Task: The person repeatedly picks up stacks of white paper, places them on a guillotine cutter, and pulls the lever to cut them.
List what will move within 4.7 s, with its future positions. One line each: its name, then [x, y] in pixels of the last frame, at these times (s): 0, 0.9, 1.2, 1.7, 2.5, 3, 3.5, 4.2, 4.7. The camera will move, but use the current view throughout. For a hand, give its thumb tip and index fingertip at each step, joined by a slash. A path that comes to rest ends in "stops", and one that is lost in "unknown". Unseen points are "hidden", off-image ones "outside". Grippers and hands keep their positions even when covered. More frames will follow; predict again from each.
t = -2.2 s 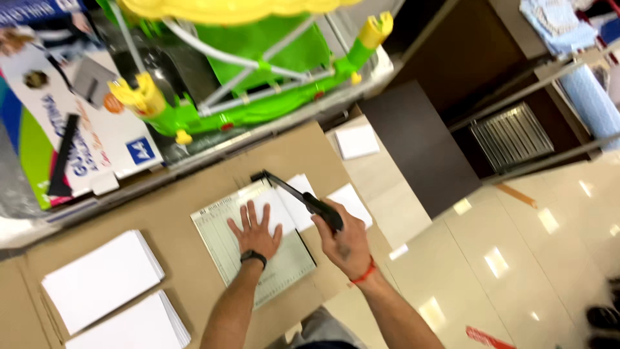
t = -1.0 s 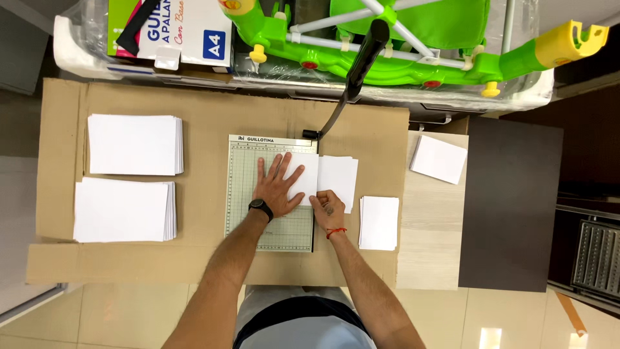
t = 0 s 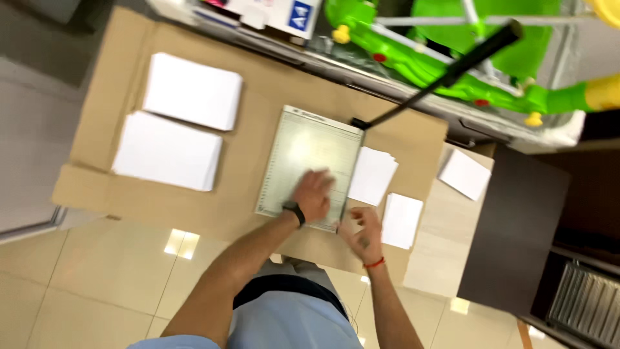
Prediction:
thin bunch of white paper sheets: hidden [175, 144] [175, 144] [175, 144] [176, 140] [176, 139] [169, 139] [138, 231] [143, 235]
left hand: [326, 198]/[331, 176] [207, 238]/[209, 239] [206, 235]/[209, 230] [206, 231]/[210, 225] [207, 231]/[210, 225] [206, 232]/[209, 225] [196, 229]/[199, 220] [134, 206]/[147, 193] [144, 210]/[153, 191]
right hand: [340, 219]/[351, 208] [215, 189]/[205, 171] [205, 187]/[200, 161] [210, 176]/[199, 154] [205, 177]/[198, 152] [205, 178]/[199, 152] [199, 163]/[197, 160] [181, 217]/[181, 203] [217, 187]/[214, 169]

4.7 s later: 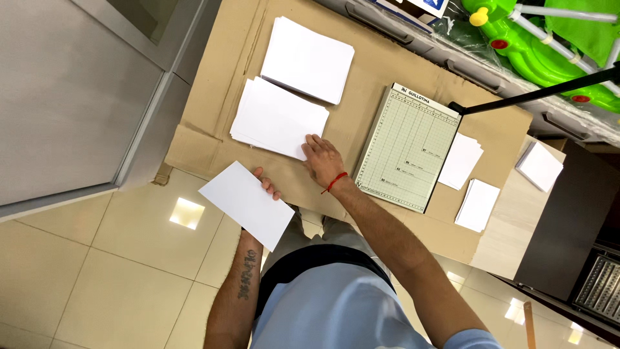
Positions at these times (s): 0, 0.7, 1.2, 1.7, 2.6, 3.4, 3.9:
thin bunch of white paper sheets: [246, 205] [245, 206] [243, 203] [268, 180] [407, 186] [411, 179] [412, 179]
left hand: [247, 181]/[259, 162] [249, 176]/[261, 163] [248, 172]/[260, 161] [284, 145]/[298, 149] [382, 177]/[388, 165] [388, 173]/[400, 170] [397, 173]/[404, 171]
right hand: [304, 163]/[302, 144] [309, 158]/[308, 156] [297, 159]/[305, 157] [297, 227]/[303, 220] [431, 201]/[433, 195] [430, 192]/[434, 185] [429, 191]/[430, 184]

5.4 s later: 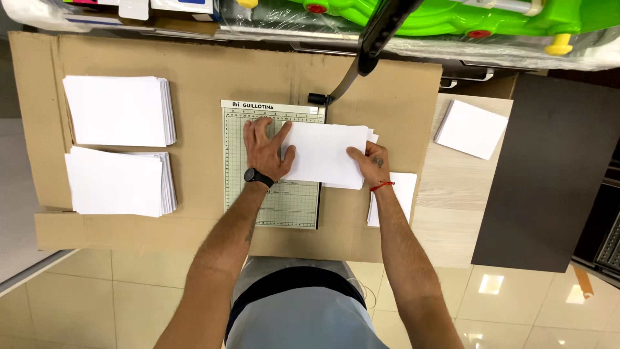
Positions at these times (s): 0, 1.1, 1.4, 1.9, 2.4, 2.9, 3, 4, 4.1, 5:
black guillotine lever: [368, 58] [368, 58] [368, 58] [368, 58] [368, 58] [368, 58] [368, 58] [368, 58] [368, 58] [329, 176]
thin bunch of white paper sheets: [323, 154] [322, 153] [321, 153] [320, 152] [320, 150] [319, 149] [319, 149] [322, 152] [324, 152] [306, 150]
left hand: [292, 145]/[290, 123] [292, 145]/[290, 122] [294, 146]/[295, 124] [303, 152]/[310, 133] [314, 157]/[310, 130] [314, 157]/[311, 130] [314, 157]/[311, 130] [323, 159]/[324, 130] [321, 157]/[322, 127] [316, 158]/[319, 131]
right hand: [345, 145]/[348, 150] [345, 145]/[349, 151] [347, 147]/[350, 153] [346, 146]/[349, 151] [346, 144]/[349, 150] [345, 143]/[347, 148] [345, 143]/[347, 148] [362, 82]/[421, 24] [338, 57]/outside [310, 256]/[318, 253]

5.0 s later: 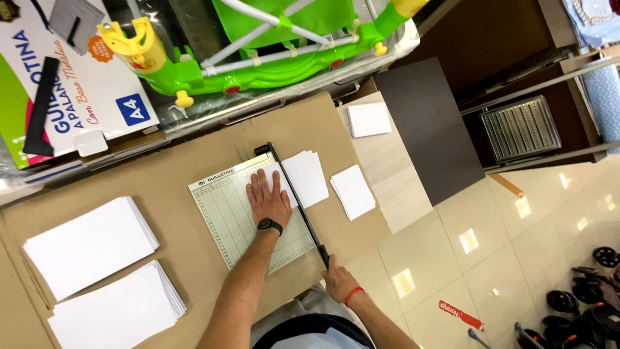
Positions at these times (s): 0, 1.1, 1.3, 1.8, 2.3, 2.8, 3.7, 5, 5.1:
black guillotine lever: [299, 207] [281, 107] stops
thin bunch of white paper sheets: [274, 189] [275, 188] [271, 192] [300, 181] hidden hidden hidden hidden hidden
loose pile of cut white paper: [305, 179] [305, 179] [305, 179] [308, 179] [331, 214] [349, 263] [251, 243] [247, 253] [248, 252]
left hand: [285, 191]/[275, 170] [284, 190]/[274, 169] [285, 192]/[276, 173] [304, 184]/[298, 156] [325, 219]/[315, 192] [339, 267]/[333, 242] [231, 248]/[231, 238] [238, 253]/[232, 243] [241, 256]/[232, 242]
right hand: [326, 274]/[330, 268] [309, 176]/[305, 165] [298, 204]/[296, 200] [321, 191]/[324, 190] [358, 248]/[359, 254] [348, 266]/[348, 266] [269, 233]/[265, 226] [261, 234]/[261, 228] [256, 245]/[259, 230]

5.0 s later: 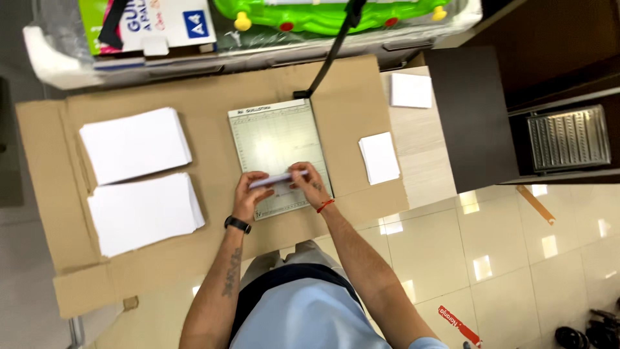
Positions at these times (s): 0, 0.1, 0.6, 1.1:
loose pile of cut white paper: [277, 179] [277, 181] [284, 178] [382, 163]
left hand: [267, 181]/[262, 173] [269, 186]/[263, 173] [268, 186]/[265, 177] [359, 151]/[363, 140]
right hand: [292, 169]/[292, 165] [285, 178]/[289, 167] [302, 184]/[303, 178] [381, 177]/[379, 183]

